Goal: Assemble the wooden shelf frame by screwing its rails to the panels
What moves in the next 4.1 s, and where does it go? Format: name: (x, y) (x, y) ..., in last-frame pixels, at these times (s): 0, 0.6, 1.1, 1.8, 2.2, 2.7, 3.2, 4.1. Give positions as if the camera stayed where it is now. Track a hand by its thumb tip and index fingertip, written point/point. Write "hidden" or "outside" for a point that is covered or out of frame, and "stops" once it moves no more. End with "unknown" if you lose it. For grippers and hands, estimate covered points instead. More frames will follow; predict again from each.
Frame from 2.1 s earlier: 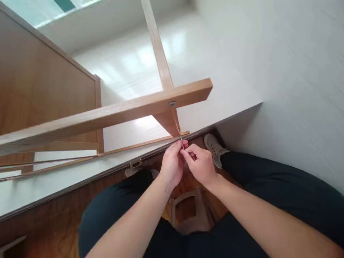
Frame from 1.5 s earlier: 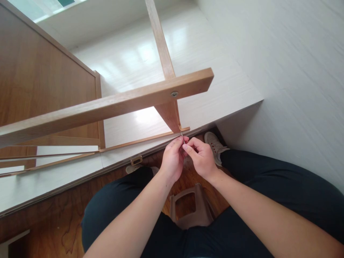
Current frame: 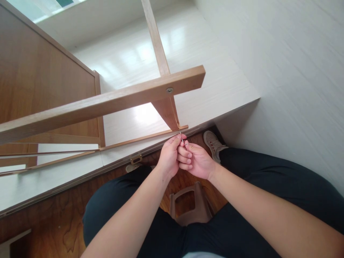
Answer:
left hand: (183, 133)/(184, 138) (184, 134)/(185, 138) (184, 133)/(185, 138) (184, 134)/(185, 138) (183, 134)/(187, 138) (184, 133)/(189, 136) (184, 133)/(191, 135) (184, 131)/(192, 133)

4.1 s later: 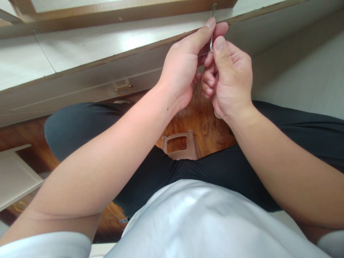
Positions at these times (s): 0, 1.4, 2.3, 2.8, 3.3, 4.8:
silver hex key: (212, 36) (219, 27) (217, 23) (217, 25) (212, 21) (209, 20)
left hand: (215, 13)/(225, 31) (216, 21)/(230, 32) (216, 16)/(225, 31) outside/(223, 35) outside/(217, 36) outside/(214, 39)
right hand: (233, 16)/(210, 68) (211, 35)/(219, 77) (217, 33)/(212, 75) (224, 25)/(212, 70) (210, 43)/(205, 74) (210, 34)/(204, 67)

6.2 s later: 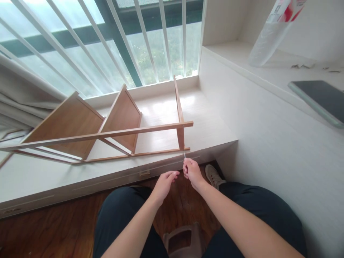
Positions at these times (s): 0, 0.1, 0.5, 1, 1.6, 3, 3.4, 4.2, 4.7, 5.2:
silver hex key: (185, 156) (184, 155) (184, 158) (185, 159) (186, 159) (185, 134) (186, 135) (187, 134) (186, 135) (183, 130)
left hand: (178, 172)/(179, 175) (172, 180)/(175, 180) (152, 207)/(157, 204) (132, 235)/(138, 225) (121, 233)/(128, 225) (122, 230)/(128, 225) (121, 230)/(127, 225) (116, 232)/(123, 227) (114, 234)/(122, 229) (113, 236)/(121, 231)

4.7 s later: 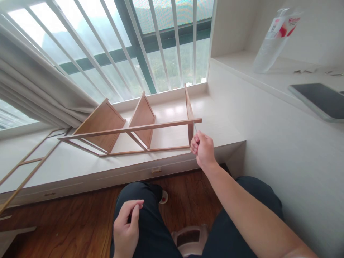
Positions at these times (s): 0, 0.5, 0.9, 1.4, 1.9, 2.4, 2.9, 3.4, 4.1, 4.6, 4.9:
silver hex key: (196, 129) (193, 124) (193, 122) (194, 122) (187, 127) (141, 138) (145, 136) stops
left hand: (137, 206)/(142, 204) (136, 206)/(142, 205) (136, 205)/(142, 204) (137, 204)/(144, 204) (140, 158)/(138, 152) (147, 144)/(149, 138) (155, 144)/(157, 140) stops
right hand: (196, 129)/(198, 142) (194, 123)/(194, 136) (193, 121)/(196, 135) (194, 121)/(197, 132) (188, 128)/(193, 140) (140, 138)/(148, 153) (144, 136)/(151, 148) (144, 136)/(151, 149) stops

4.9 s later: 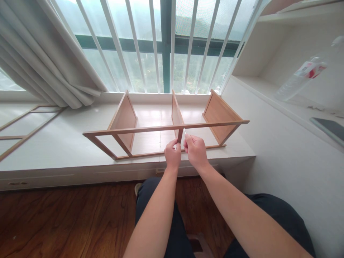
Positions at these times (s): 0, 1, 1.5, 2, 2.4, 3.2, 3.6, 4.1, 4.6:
silver hex key: (185, 133) (185, 133) (186, 142) (181, 157) stops
right hand: (185, 133)/(186, 148) (186, 137)/(189, 143) (187, 145)/(189, 155) (182, 159)/(182, 166) stops

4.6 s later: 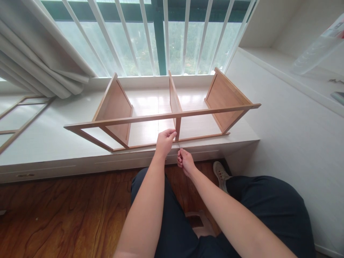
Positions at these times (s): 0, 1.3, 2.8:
silver hex key: (180, 146) (180, 147) (151, 147)
left hand: (177, 133)/(177, 132) (177, 133)/(177, 132) (132, 139)/(137, 140)
right hand: (180, 147)/(179, 155) (179, 149)/(181, 154) (153, 151)/(158, 162)

